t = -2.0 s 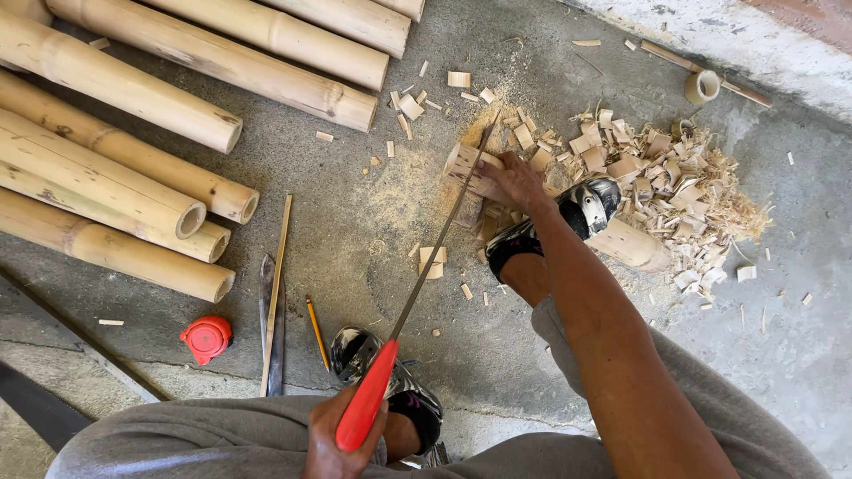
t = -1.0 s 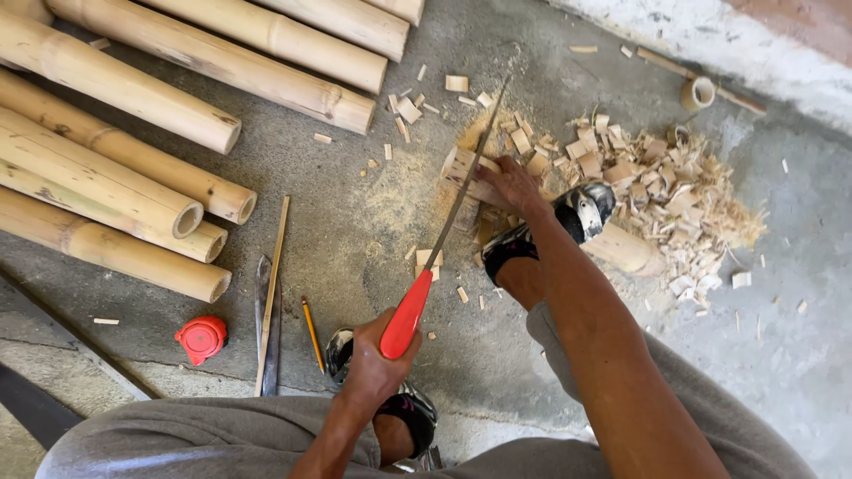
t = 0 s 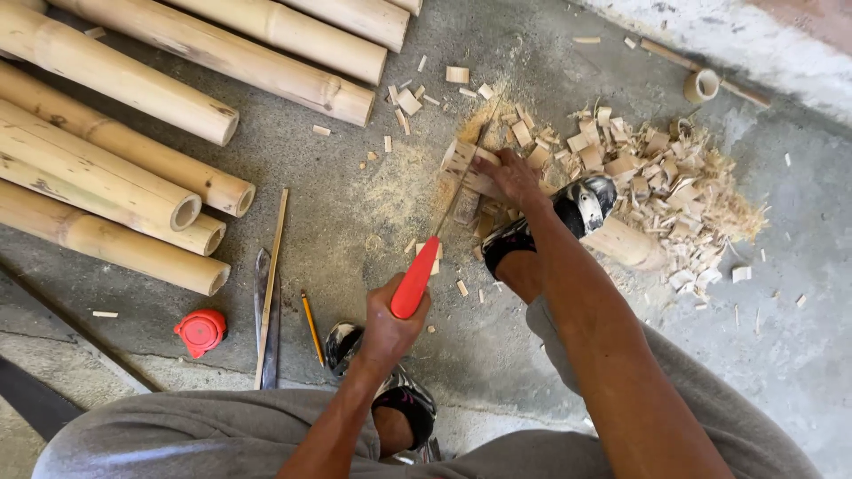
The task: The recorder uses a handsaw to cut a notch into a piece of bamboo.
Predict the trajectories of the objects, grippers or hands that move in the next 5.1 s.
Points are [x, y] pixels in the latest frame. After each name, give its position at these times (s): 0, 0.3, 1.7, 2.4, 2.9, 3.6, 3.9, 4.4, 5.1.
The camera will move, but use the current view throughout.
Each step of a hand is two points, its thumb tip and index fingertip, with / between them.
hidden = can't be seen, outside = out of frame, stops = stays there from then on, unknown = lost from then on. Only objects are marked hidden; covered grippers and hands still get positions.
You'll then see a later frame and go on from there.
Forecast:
red-handled handsaw: [447, 210] [413, 291] [413, 281] [452, 208] [449, 204] [427, 252] [414, 276] [406, 294] [453, 183]
left hand: [425, 300]/[414, 304] [391, 385]/[380, 384] [392, 383]/[384, 372] [426, 293]/[420, 292] [432, 280]/[422, 285] [398, 342]/[392, 335] [377, 385]/[370, 366] [375, 400]/[367, 380] [434, 263]/[423, 267]
right hand: [474, 163]/[491, 165] [473, 163]/[489, 164] [486, 212]/[510, 170] [489, 211]/[512, 174] [490, 208]/[510, 171] [488, 210]/[510, 170] [490, 212]/[509, 173] [486, 211]/[509, 171] [491, 201]/[507, 161]

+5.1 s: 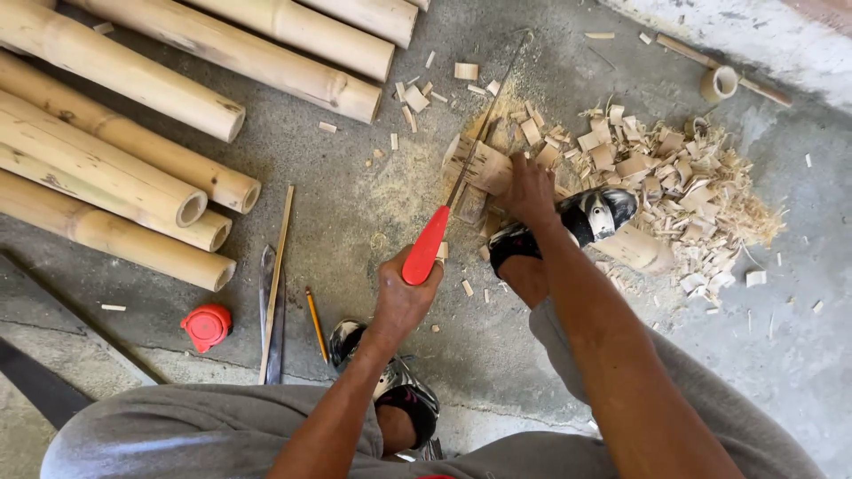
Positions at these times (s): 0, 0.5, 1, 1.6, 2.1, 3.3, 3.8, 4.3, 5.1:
red-handled handsaw: [458, 184] [418, 276] [415, 285] [418, 270] [412, 291] [433, 257] [423, 270] [450, 193] [443, 222]
left hand: [438, 263]/[427, 267] [390, 380]/[384, 371] [385, 390]/[380, 378] [389, 371]/[384, 358] [387, 388]/[378, 373] [416, 354]/[406, 351] [405, 370]/[394, 361] [434, 268]/[426, 272] [425, 310]/[416, 313]

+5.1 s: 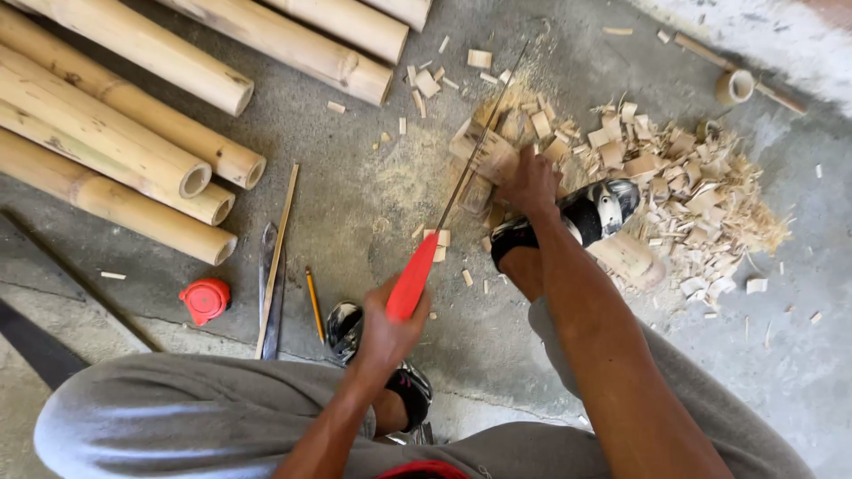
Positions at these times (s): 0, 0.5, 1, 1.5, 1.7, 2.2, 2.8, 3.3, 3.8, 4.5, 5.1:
red-handled handsaw: [449, 206] [451, 208] [453, 193] [466, 184] [421, 267] [430, 244] [422, 265] [440, 229] [445, 216] [418, 285] [422, 273]
left hand: [427, 296]/[417, 298] [431, 294]/[422, 298] [430, 275]/[421, 278] [443, 264]/[434, 266] [389, 377]/[380, 365] [403, 340]/[396, 340] [394, 367]/[386, 364] [414, 323]/[406, 321] [421, 308]/[413, 306] [392, 384]/[387, 375] [392, 374]/[388, 361]

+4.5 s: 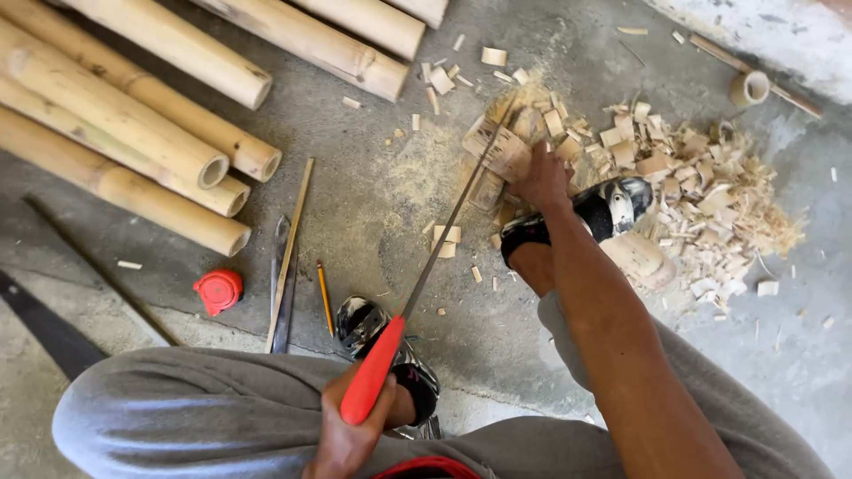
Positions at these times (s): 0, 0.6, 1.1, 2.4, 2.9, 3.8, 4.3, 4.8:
red-handled handsaw: [423, 277] [428, 265] [421, 208] [416, 228] [431, 226] [414, 268] [432, 242] [442, 231]
left hand: [396, 374]/[392, 365] [396, 364]/[392, 351] [392, 303]/[383, 296] [384, 328]/[377, 320] [398, 321]/[388, 321] [380, 373]/[370, 370] [401, 341]/[394, 335] [411, 330]/[400, 332]
right hand: [510, 193]/[535, 153] [512, 186]/[536, 149] [500, 179]/[524, 139] [524, 180]/[535, 142] stops

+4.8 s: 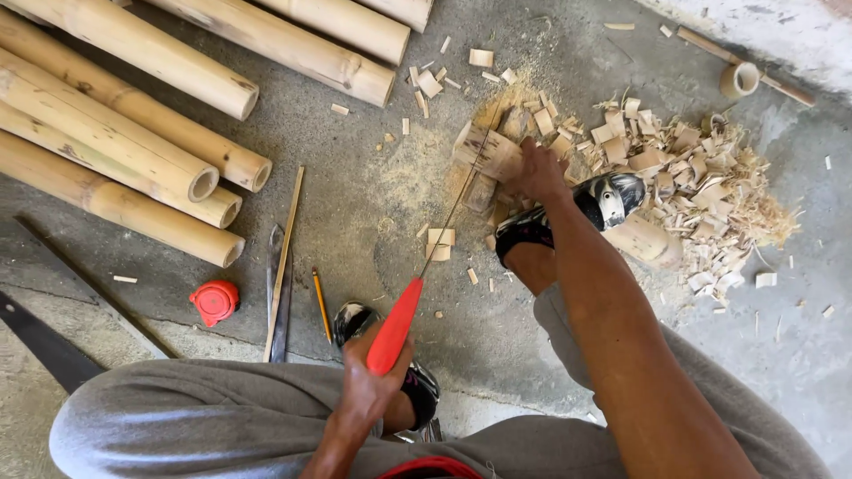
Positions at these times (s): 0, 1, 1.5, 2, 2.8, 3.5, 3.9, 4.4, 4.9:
red-handled handsaw: [437, 243] [453, 209] [457, 198] [347, 254] [325, 293] [370, 348] [391, 341] [428, 476] outside
short bamboo piece with dark marks: [499, 157] [495, 156] [493, 157] [539, 185] stops
left hand: [410, 342]/[400, 345] [438, 289]/[427, 297] [446, 282]/[438, 286] [346, 353]/[338, 351] [339, 381]/[329, 378] [385, 391]/[374, 386] [395, 416]/[383, 409] outside outside
right hand: [509, 193]/[521, 158] [507, 193]/[520, 155] [499, 192]/[518, 151] [374, 208]/[384, 197] outside [378, 362]/[363, 338] [466, 383]/[455, 356] outside outside

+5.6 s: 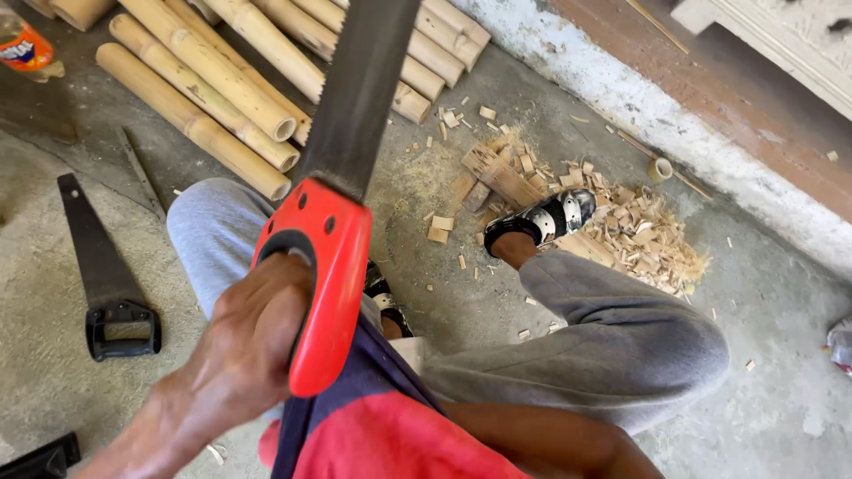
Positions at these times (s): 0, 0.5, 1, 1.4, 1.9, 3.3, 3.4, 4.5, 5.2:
red-handled handsaw: [349, 133] [417, 151] [511, 205] [406, 146] [419, 144] [428, 148] [429, 145] [423, 143] [455, 152]
short bamboo piece with dark marks: [516, 192] [516, 192] [516, 192] [516, 192] [516, 192] [527, 208] [531, 205] [515, 196] [499, 178]
white cloth: [407, 354] [477, 408] [553, 467] [764, 300] hidden hidden hidden hidden hidden
left hand: [327, 326]/[318, 308] [383, 314]/[374, 287] [445, 347]/[446, 322] [383, 270]/[379, 252] [396, 252]/[391, 234] [397, 236]/[402, 214] [398, 236]/[401, 212] [409, 212]/[393, 198] [430, 216]/[414, 214]

